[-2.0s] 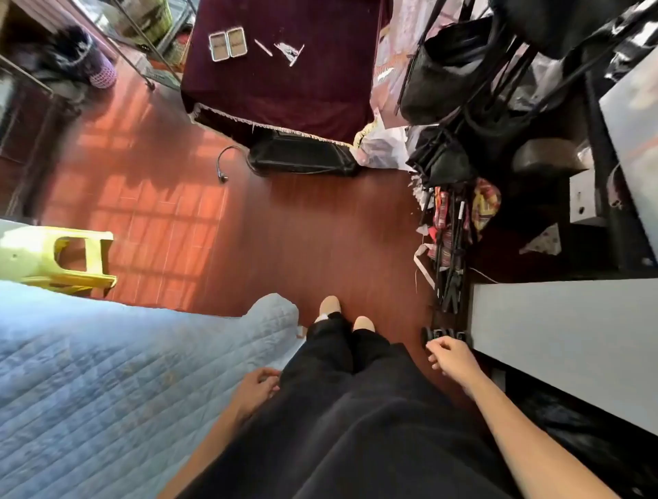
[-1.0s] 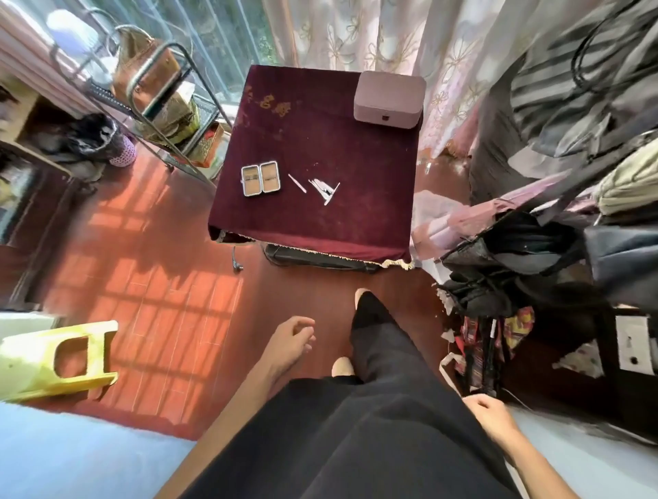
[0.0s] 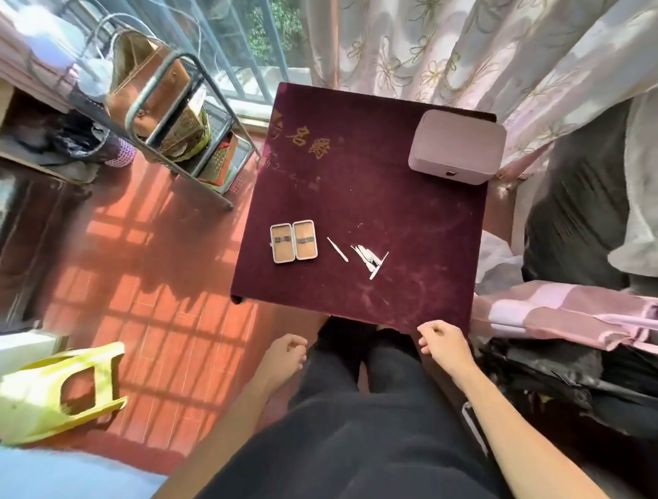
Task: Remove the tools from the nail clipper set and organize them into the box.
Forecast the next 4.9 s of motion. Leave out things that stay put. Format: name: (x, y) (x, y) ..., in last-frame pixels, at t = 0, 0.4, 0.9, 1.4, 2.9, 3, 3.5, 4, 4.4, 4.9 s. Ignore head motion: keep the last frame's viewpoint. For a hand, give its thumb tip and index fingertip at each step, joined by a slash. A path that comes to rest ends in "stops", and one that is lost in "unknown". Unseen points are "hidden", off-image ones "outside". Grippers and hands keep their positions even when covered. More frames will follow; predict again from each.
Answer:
hinged manicure case with tan lining: (294, 242) (294, 242) (299, 243) (313, 250) (332, 250) stops
thin metal ear pick: hidden hidden (360, 259) (374, 247) (372, 242) (370, 243) (369, 244) (367, 253) (366, 261) (349, 268)
silver nail clipper: (372, 256) (372, 256) (372, 256) (382, 248) hidden hidden hidden hidden hidden (382, 248)
silver nail clipper: (366, 254) (366, 254) (366, 254) (377, 247) hidden hidden hidden hidden hidden (378, 251)
left hand: (296, 351)/(307, 348) (287, 277)/(284, 270) (284, 253)/(276, 245) (293, 261)/(291, 250) (312, 260)/(307, 246) (311, 261)/(305, 245) (322, 258)/(325, 244) (327, 258)/(332, 249) (343, 252)/(347, 246) (344, 256)/(349, 257)
right hand: (422, 331)/(416, 336) (379, 274)/(382, 275) (358, 263)/(375, 250) (371, 250)/(380, 241) (371, 244)/(370, 240) (371, 243)/(370, 242) (370, 242)/(370, 240) (371, 244)/(373, 245) (367, 246)/(367, 247) (349, 261)/(348, 260)

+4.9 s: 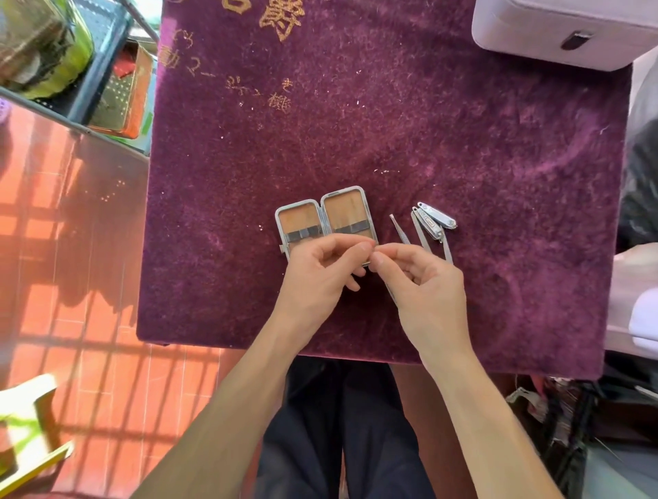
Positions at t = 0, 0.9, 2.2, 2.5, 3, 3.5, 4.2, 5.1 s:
thin metal ear pick: (378, 270) (376, 259) (364, 228) stops
thin metal ear pick: (447, 249) (447, 249) (447, 249) (447, 249) (447, 249) (447, 249) (449, 245) (405, 258)
left hand: (363, 245)/(374, 245) (350, 247)/(319, 189) (350, 244)/(320, 190) (350, 245)/(344, 202) (345, 243)/(353, 209) (337, 234)/(317, 186) (306, 240)/(280, 204) (382, 264)/(388, 285)
right hand: (377, 253)/(374, 251) (386, 268)/(374, 285) (373, 250)/(381, 262) (370, 250)/(382, 262) (372, 249)/(383, 262) (400, 244)/(400, 259) (454, 256)/(449, 251) (424, 279)/(423, 265)

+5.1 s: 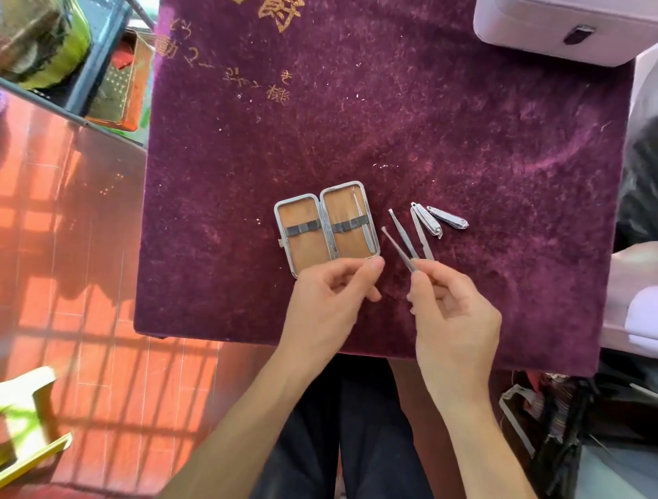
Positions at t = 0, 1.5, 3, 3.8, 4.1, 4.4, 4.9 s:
thin metal ear pick: (401, 252) (365, 253) (354, 225) stops
flat metal nail file: (422, 236) (422, 236) (422, 236) (419, 232) (420, 235) (409, 226) (389, 238)
left hand: (378, 258)/(384, 280) (341, 243)/(299, 189) (330, 238)/(287, 188) (286, 238)/(266, 200) (285, 237)/(266, 199) (286, 236)/(266, 199) (321, 247)/(279, 194)
right hand: (420, 274)/(419, 259) (377, 268)/(364, 285) (378, 239)/(365, 270) (426, 258)/(426, 252) (426, 257)/(424, 257) (419, 252)/(417, 253) (395, 265)/(393, 264)

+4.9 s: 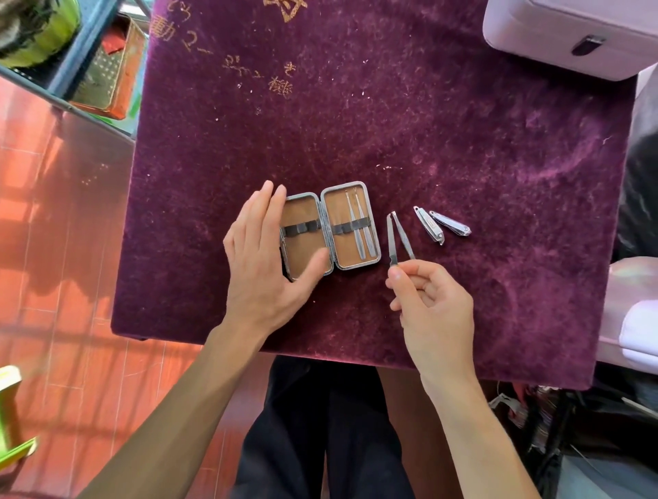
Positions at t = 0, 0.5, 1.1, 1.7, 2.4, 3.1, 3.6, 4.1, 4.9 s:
flat metal nail file: (392, 242) (424, 232) (408, 227) (357, 254) (346, 234) (348, 227) stops
left hand: (320, 248)/(277, 191) (359, 258)/(351, 210) (350, 238)/(333, 188) (329, 233)/(342, 205) (340, 238)/(332, 198) (346, 238)/(331, 198) (346, 234)/(331, 198) (353, 249)/(332, 198) (333, 256)/(304, 203)
right hand: (397, 270)/(395, 269) (431, 257)/(429, 257) (420, 260)/(418, 257) (371, 283)/(370, 279) (358, 257)/(372, 267) (370, 247)/(383, 263) (367, 247)/(379, 262) (371, 250)/(378, 264) (410, 260)/(417, 242)

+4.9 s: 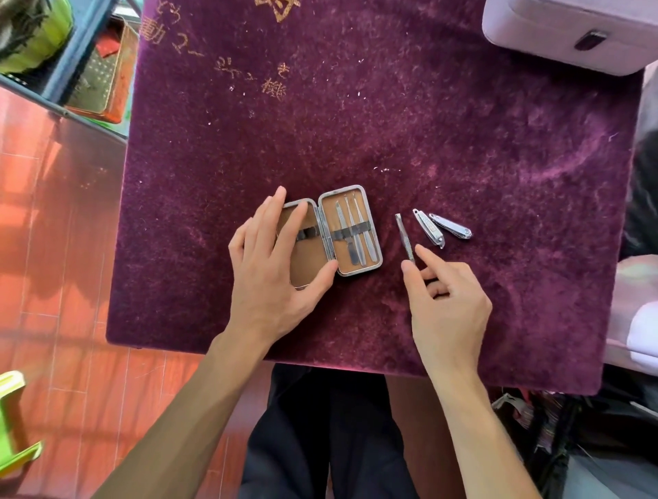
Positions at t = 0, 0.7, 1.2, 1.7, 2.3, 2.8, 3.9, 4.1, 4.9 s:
hinged manicure case with tan lining: (325, 236) (327, 238) (327, 239) (328, 238) (327, 238) (327, 237) (328, 238) (329, 239) (336, 245)
slim metal cuticle pusher: (405, 241) (365, 265) (352, 266) (351, 267) (342, 249) (340, 244) (334, 235) (339, 237) (339, 237)
silver nail clipper: (450, 226) (450, 226) (450, 226) (450, 226) (450, 226) (450, 226) (450, 226) (450, 226) (471, 223)
left hand: (330, 262)/(300, 208) (336, 264)/(304, 211) (336, 264)/(305, 214) (336, 264)/(304, 215) (335, 264)/(304, 215) (335, 262)/(304, 214) (333, 262)/(310, 212) (332, 263)/(315, 212) (335, 270)/(318, 216)
right hand: (410, 265)/(417, 246) (378, 285)/(376, 288) (367, 282)/(363, 277) (367, 281)/(364, 278) (351, 280)/(354, 265) (350, 268)/(353, 256) (347, 254)/(348, 247) (358, 250)/(358, 234) (476, 236)/(475, 225)

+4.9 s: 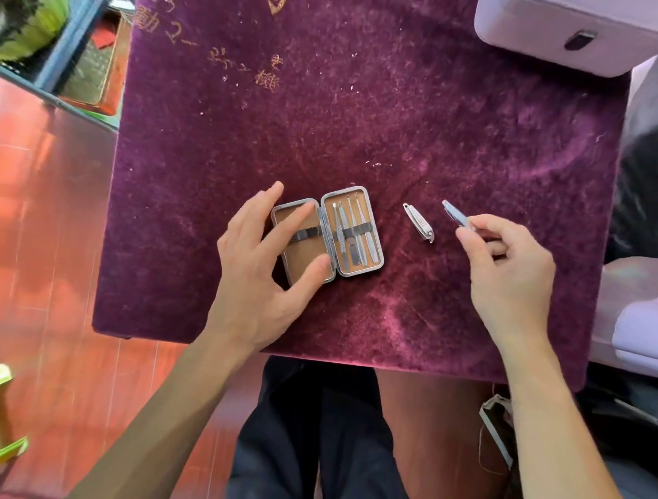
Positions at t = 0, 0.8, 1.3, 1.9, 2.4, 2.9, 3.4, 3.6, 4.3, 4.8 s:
silver nail clipper: (460, 217) (331, 234) (315, 237) (294, 224) (299, 220) (287, 199) (280, 209) (281, 215) (288, 239) (288, 240)
left hand: (323, 260)/(308, 206) (326, 258)/(349, 264) (316, 258)/(331, 270) (300, 244)/(320, 258) (297, 247)/(316, 252) (274, 203)/(282, 206) (288, 244)/(266, 206) (319, 303)/(271, 205) (314, 292)/(269, 205) (316, 292)/(271, 206)
right hand: (464, 230)/(463, 219) (333, 241)/(337, 231) (322, 238)/(315, 240) (299, 246)/(293, 214) (299, 189)/(296, 185) (283, 162)/(281, 150) (283, 180)/(274, 168) (281, 186)/(271, 175) (290, 210)/(277, 206) (300, 230)/(289, 224)

